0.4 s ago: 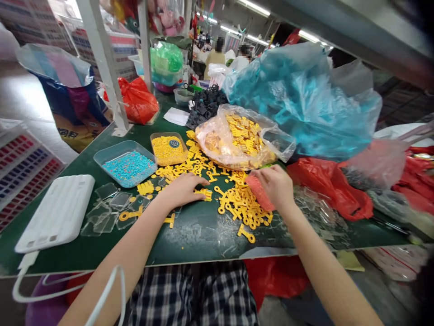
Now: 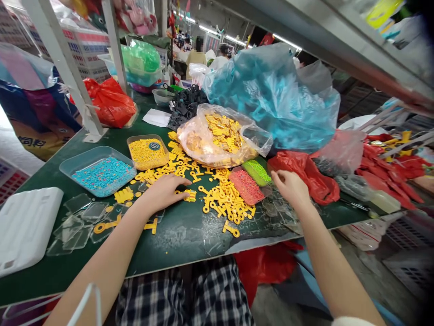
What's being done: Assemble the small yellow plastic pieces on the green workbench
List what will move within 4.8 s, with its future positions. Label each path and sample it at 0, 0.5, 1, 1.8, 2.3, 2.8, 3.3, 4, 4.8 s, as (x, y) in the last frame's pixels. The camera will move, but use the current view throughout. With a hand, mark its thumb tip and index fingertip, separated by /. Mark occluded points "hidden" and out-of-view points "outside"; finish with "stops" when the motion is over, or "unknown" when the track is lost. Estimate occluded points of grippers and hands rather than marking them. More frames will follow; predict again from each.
yellow hand-shaped plastic toy piece: (191, 196) (191, 198) (194, 197) (190, 199) (190, 199) (189, 197) (231, 142) hidden hidden
small clear plastic cover: hidden (275, 207) (202, 194) (191, 198) (192, 199) (190, 197) (231, 142) hidden hidden
left hand: (188, 194)/(191, 185) (191, 196)/(191, 189) (201, 202)/(205, 196) (190, 205)/(192, 194) (190, 203)/(188, 197) (190, 202)/(189, 195) (193, 180)/(194, 168) (177, 176)/(179, 174) (185, 191)/(187, 189)
right hand: (270, 173)/(272, 182) (270, 203)/(271, 204) (204, 198)/(202, 202) (197, 203)/(192, 194) (196, 203)/(193, 195) (195, 204)/(194, 194) (230, 142)/(225, 143) (207, 180)/(207, 180) (165, 160)/(165, 154)

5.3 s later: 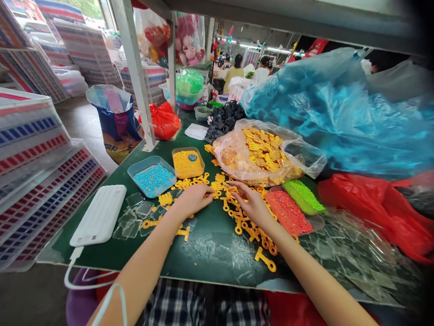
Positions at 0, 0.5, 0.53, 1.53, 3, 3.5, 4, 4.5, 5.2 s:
yellow hand-shaped plastic toy piece: (218, 187) (228, 209) (228, 209) (225, 221) (222, 212) stops
left hand: (211, 196)/(214, 198) (226, 208)/(221, 210) (226, 208)/(221, 211) (223, 221)/(223, 222) (166, 179)/(157, 181) (231, 207)/(225, 210) (229, 205)/(224, 209) (231, 201)/(224, 206) (233, 204)/(225, 207)
right hand: (230, 193)/(225, 186) (221, 212)/(226, 207) (222, 214)/(225, 207) (220, 227)/(225, 219) (222, 222)/(226, 208) (224, 219)/(226, 208) stops

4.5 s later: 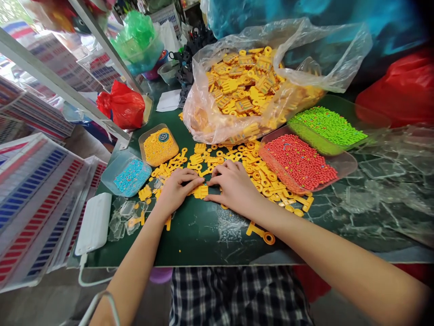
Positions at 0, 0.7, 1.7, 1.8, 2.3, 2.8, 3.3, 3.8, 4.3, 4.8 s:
left hand: (204, 178)/(204, 183) (206, 181)/(205, 186) (192, 175)/(191, 178) (194, 177)/(193, 179) (200, 182)/(197, 185) (127, 165)/(128, 169) (155, 158)/(159, 158) (168, 152)/(169, 152) (206, 190)/(208, 190) (203, 190)/(207, 189)

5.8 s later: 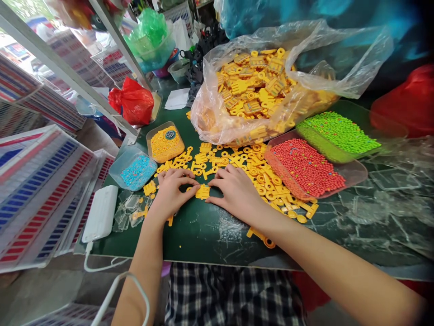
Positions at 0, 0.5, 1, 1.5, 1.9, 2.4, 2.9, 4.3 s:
left hand: (199, 186)/(199, 189) (199, 186)/(197, 190) (203, 187)/(201, 191) (201, 186)/(200, 184) (204, 188)/(201, 191) (202, 192)/(199, 195) (169, 147)/(169, 149) (233, 148)/(235, 150)
right hand: (204, 200)/(210, 190) (205, 199)/(210, 190) (205, 199)/(210, 190) (206, 199)/(211, 191) (206, 199)/(211, 191) (207, 199)/(211, 191) (205, 200)/(210, 190) (227, 165)/(230, 155)

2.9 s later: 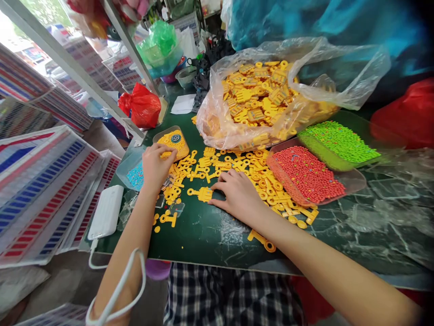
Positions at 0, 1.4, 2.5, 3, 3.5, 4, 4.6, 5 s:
left hand: (175, 149)/(174, 151) (237, 153)/(238, 154) (323, 181)/(310, 176) (211, 170)/(209, 171) (209, 194)/(208, 195) (208, 196)/(212, 195) (204, 196)/(210, 195) (200, 189)/(204, 189)
right hand: (208, 201)/(212, 192) (230, 168)/(233, 159) (336, 150)/(334, 148) (336, 147)/(343, 145) (225, 184)/(228, 188) (215, 198)/(218, 201) (212, 200)/(216, 202) (201, 201)/(206, 202)

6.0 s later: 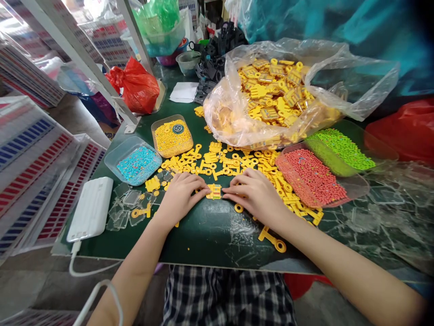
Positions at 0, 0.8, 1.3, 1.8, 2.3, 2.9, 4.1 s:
left hand: (212, 189)/(207, 192) (218, 200)/(214, 200) (216, 200)/(213, 200) (236, 168)/(227, 180) outside/(399, 130) (342, 147)/(329, 155) (235, 177)/(226, 180)
right hand: (222, 196)/(220, 194) (221, 198)/(221, 199) (218, 198)/(219, 198) (284, 171)/(276, 176) outside (417, 110)/(370, 129) (284, 212)/(277, 207)

